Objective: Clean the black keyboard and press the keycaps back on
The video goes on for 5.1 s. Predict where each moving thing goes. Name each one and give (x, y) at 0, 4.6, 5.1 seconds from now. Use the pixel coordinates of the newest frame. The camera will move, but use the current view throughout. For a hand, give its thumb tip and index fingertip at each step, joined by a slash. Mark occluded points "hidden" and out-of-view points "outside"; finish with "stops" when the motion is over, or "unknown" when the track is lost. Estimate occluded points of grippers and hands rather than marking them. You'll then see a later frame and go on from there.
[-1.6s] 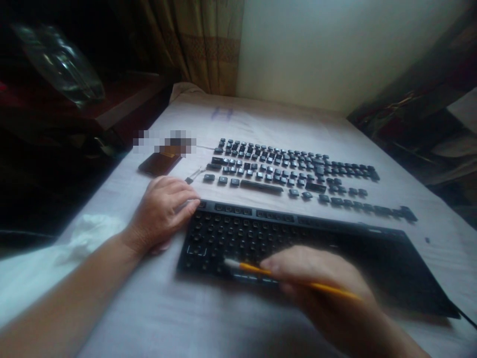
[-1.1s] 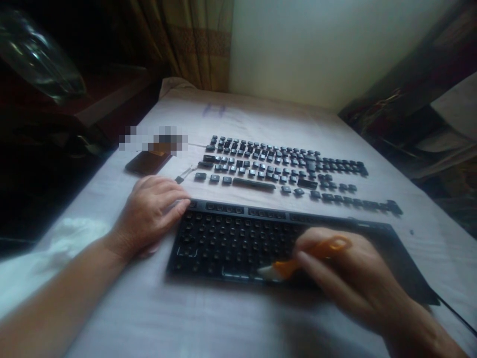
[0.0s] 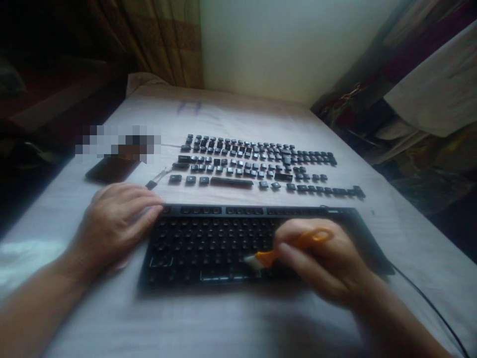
orange-handled cleaning brush: (288, 249) (403, 172) (420, 216)
right hand: (285, 241)/(282, 258) (384, 174)/(362, 166) (409, 217)/(394, 209)

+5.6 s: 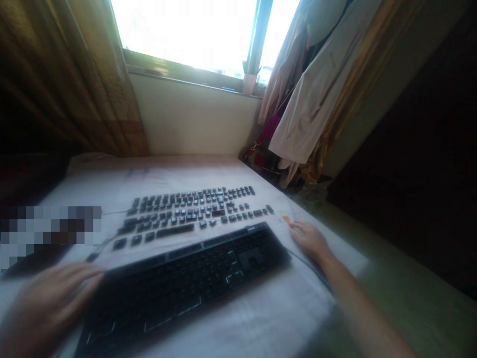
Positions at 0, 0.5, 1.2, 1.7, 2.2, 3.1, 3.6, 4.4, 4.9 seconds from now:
orange-handled cleaning brush: (292, 225) (289, 228) (289, 228) (289, 228) (291, 224) (98, 298) outside hidden hidden
left hand: (91, 279)/(105, 276) (96, 280)/(103, 275) (100, 282)/(104, 274) (97, 283)/(103, 274) (90, 282)/(103, 278) (114, 288)/(132, 276) (27, 299)/(31, 293) (79, 288)/(79, 275) (78, 277)/(84, 279)
right hand: (291, 228)/(286, 226) (227, 285)/(225, 280) (228, 260)/(227, 265) (251, 258)/(240, 263) (293, 229)/(296, 233) (144, 295)/(139, 299) (160, 283)/(157, 284) (207, 253)/(201, 255) unknown

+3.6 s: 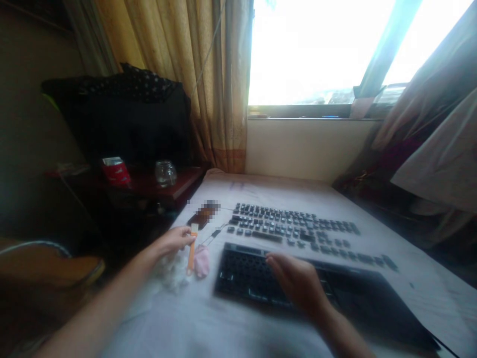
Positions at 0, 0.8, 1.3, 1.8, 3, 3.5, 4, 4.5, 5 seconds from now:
black keyboard: (307, 286) (307, 286) (307, 286) (307, 286) (307, 286) (307, 286) (292, 276) (292, 268) (303, 278)
small black keycap: (231, 230) (231, 230) (231, 230) (231, 229) (231, 267) (233, 271) (231, 263) (238, 245) (237, 265)
left hand: (199, 234)/(198, 233) (215, 241)/(214, 235) (215, 235)/(216, 238) (230, 231)/(231, 229) (225, 270)/(230, 265) (225, 273)/(230, 268) (227, 266)/(226, 262) (235, 244)/(233, 247) (234, 267)/(237, 259)
right hand: (272, 258)/(265, 260) (308, 257)/(299, 257) unknown

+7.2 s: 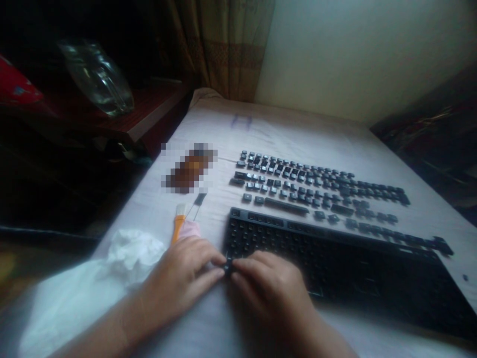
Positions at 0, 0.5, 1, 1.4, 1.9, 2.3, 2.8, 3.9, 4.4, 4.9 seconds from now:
small black keycap: (247, 198) (247, 198) (247, 198) (247, 198) (247, 198) (247, 198) (245, 197) (252, 279) (248, 271) (246, 271)
left hand: (220, 267)/(224, 268) (220, 266)/(223, 269) (222, 267)/(224, 270) (222, 267)/(223, 268) (217, 268)/(222, 269) (214, 265)/(220, 265) (215, 261)/(220, 263) (244, 281)/(252, 271) (236, 270)/(249, 261) (237, 270)/(244, 265)
right hand: (240, 269)/(233, 267) (240, 267)/(233, 269) (239, 266)/(232, 269) (239, 266)/(233, 270) (259, 244)/(251, 250) (259, 201)/(253, 202) (250, 199)/(248, 197) (261, 282)/(255, 278) (257, 274)/(251, 270) (254, 274)/(248, 270)

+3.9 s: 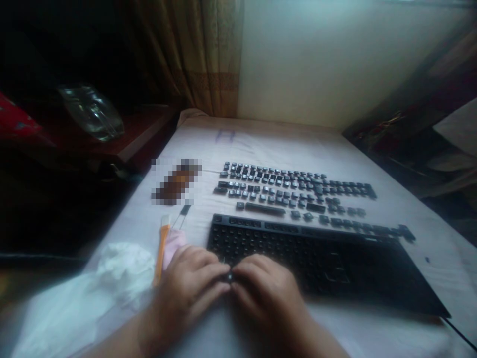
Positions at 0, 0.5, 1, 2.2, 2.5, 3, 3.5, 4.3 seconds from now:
small black keycap: (230, 277) (227, 270) (225, 271) (225, 272) (225, 273) (225, 274) (225, 274) (222, 270)
left hand: (222, 279)/(229, 270) (216, 271)/(227, 261) (216, 271)/(223, 265) (216, 271)/(222, 268) (216, 271)/(222, 268) (216, 271)/(222, 270) (216, 271)/(221, 268) (212, 269)/(218, 264)
right hand: (239, 279)/(233, 277) (234, 273)/(230, 270) (232, 273)/(228, 270) (239, 275)/(231, 280) (237, 275)/(228, 278) (233, 275)/(227, 282) (239, 274)/(231, 276) (259, 277)/(249, 280)

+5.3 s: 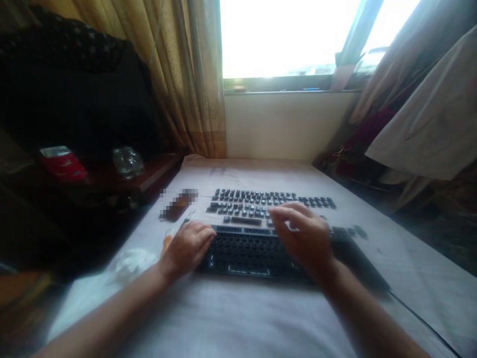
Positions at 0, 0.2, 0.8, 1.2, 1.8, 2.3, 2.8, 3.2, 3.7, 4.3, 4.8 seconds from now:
small black keycap: (227, 219) (227, 219) (227, 219) (231, 218) (225, 259) (222, 263) (223, 264) (223, 265) (223, 264) (232, 262) (232, 262)
left hand: (211, 236)/(215, 237) (220, 221)/(218, 215) (226, 220)/(223, 216) (229, 221)/(231, 219) (218, 260)/(224, 257) (217, 262)/(223, 261) (217, 265)/(222, 262) (218, 266)/(221, 265) (217, 267)/(222, 265) (208, 248)/(212, 249) (202, 241)/(207, 233)
right hand: (273, 216)/(266, 218) (279, 215)/(271, 217) (277, 221)/(271, 222) (267, 228)/(260, 227) (229, 261)/(227, 258) (227, 263)/(226, 265) (228, 265)/(226, 266) (228, 265)/(225, 266) (228, 262)/(225, 265) (246, 246)/(242, 249) (250, 242)/(245, 248)

